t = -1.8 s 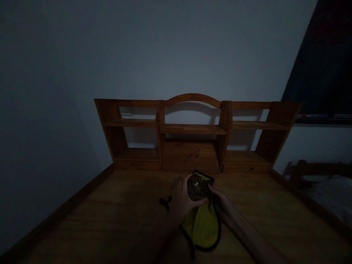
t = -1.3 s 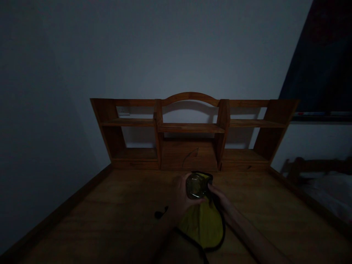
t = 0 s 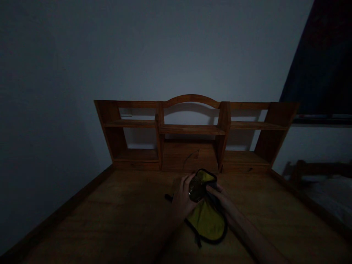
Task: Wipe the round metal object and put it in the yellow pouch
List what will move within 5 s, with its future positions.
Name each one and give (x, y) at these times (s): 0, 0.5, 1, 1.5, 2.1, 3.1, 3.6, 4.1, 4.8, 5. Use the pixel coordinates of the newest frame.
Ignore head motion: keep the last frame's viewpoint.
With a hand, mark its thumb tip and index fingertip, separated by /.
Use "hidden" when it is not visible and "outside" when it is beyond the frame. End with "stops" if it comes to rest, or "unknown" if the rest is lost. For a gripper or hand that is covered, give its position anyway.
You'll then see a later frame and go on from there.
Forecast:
yellow cloth pouch with black trim: (208, 215) (206, 215) (206, 218) (206, 220) (206, 219) (205, 215) (204, 217) (205, 218) (198, 219) (199, 220)
left hand: (202, 197)/(194, 175) (201, 197)/(193, 174) (198, 197)/(200, 178) (199, 200)/(201, 178) (203, 203)/(199, 179) (199, 198)/(194, 176) (199, 201)/(201, 180) (201, 202)/(200, 180) (199, 197)/(195, 176) (198, 201)/(202, 180)
right hand: (207, 187)/(205, 182) (206, 188)/(204, 182) (201, 192)/(203, 183) (205, 189)/(202, 184) (209, 189)/(205, 185) (210, 187)/(204, 179) (205, 191)/(203, 181) (206, 188)/(203, 187) (204, 192)/(199, 185) (203, 193)/(200, 186)

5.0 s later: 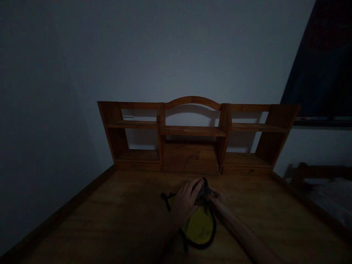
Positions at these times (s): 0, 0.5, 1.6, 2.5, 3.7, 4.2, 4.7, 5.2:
yellow cloth pouch with black trim: (199, 221) (204, 223) (206, 218) (204, 221) (199, 217) (200, 219) stops
left hand: (198, 202)/(203, 181) (204, 207)/(201, 181) (205, 205)/(198, 180) (204, 206)/(204, 182) (202, 202)/(196, 179) (206, 204)/(196, 179) (203, 203)/(195, 179) (203, 202)/(194, 179)
right hand: (203, 194)/(200, 187) (207, 190)/(205, 196) (209, 189)/(208, 186) (207, 192)/(204, 182) (209, 186)/(202, 182) (210, 184)/(201, 184) (209, 188)/(204, 184) (208, 188)/(204, 186)

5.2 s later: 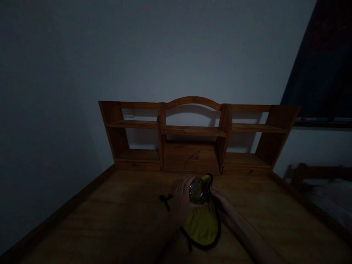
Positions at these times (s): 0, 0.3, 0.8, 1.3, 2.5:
round shiny metal object: (199, 191) (195, 188) (190, 183) (191, 183) (193, 189)
yellow cloth pouch with black trim: (202, 219) (200, 217) (198, 219) (195, 219) (198, 219)
left hand: (203, 202)/(194, 179) (202, 198)/(190, 176) (192, 189)/(185, 172) (192, 189)/(188, 173) (198, 196)/(195, 176)
right hand: (208, 188)/(204, 186) (209, 186)/(207, 181) (204, 195)/(204, 182) (203, 204)/(193, 186) (205, 205)/(191, 190)

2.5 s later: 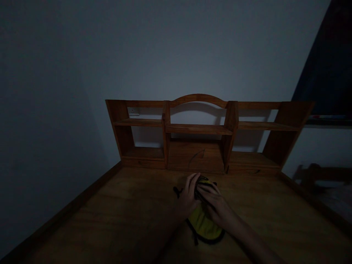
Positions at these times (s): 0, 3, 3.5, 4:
left hand: (203, 194)/(200, 175) (198, 187)/(194, 176) (198, 186)/(193, 176) unknown
right hand: (210, 204)/(196, 188) (206, 206)/(192, 192) (205, 206)/(194, 194) (203, 199)/(196, 193)

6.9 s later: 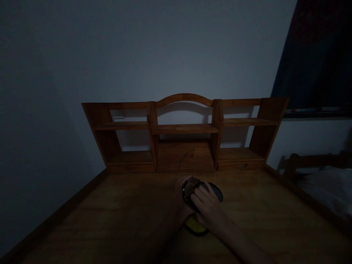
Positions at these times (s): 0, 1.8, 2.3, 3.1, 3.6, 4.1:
round shiny metal object: (191, 191) (190, 189) (187, 188) (183, 185) (186, 187) (190, 189)
yellow cloth pouch with black trim: (199, 216) (200, 213) (199, 212) (199, 206) (198, 209) (196, 213)
right hand: (198, 206)/(188, 198) (198, 200)/(191, 198) (199, 202)/(191, 200) (202, 188)/(199, 177) (206, 186)/(198, 183) (207, 181)/(200, 180)

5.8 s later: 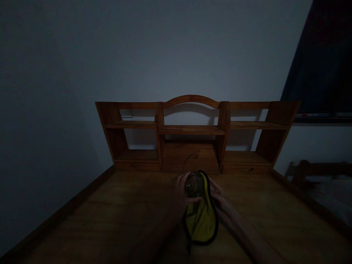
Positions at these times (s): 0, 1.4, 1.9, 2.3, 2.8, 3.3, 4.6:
left hand: (201, 198)/(189, 173) (202, 196)/(192, 174) (203, 199)/(193, 175) (202, 198)/(194, 174) (198, 195)/(192, 172) (195, 195)/(197, 174) (193, 191)/(197, 175)

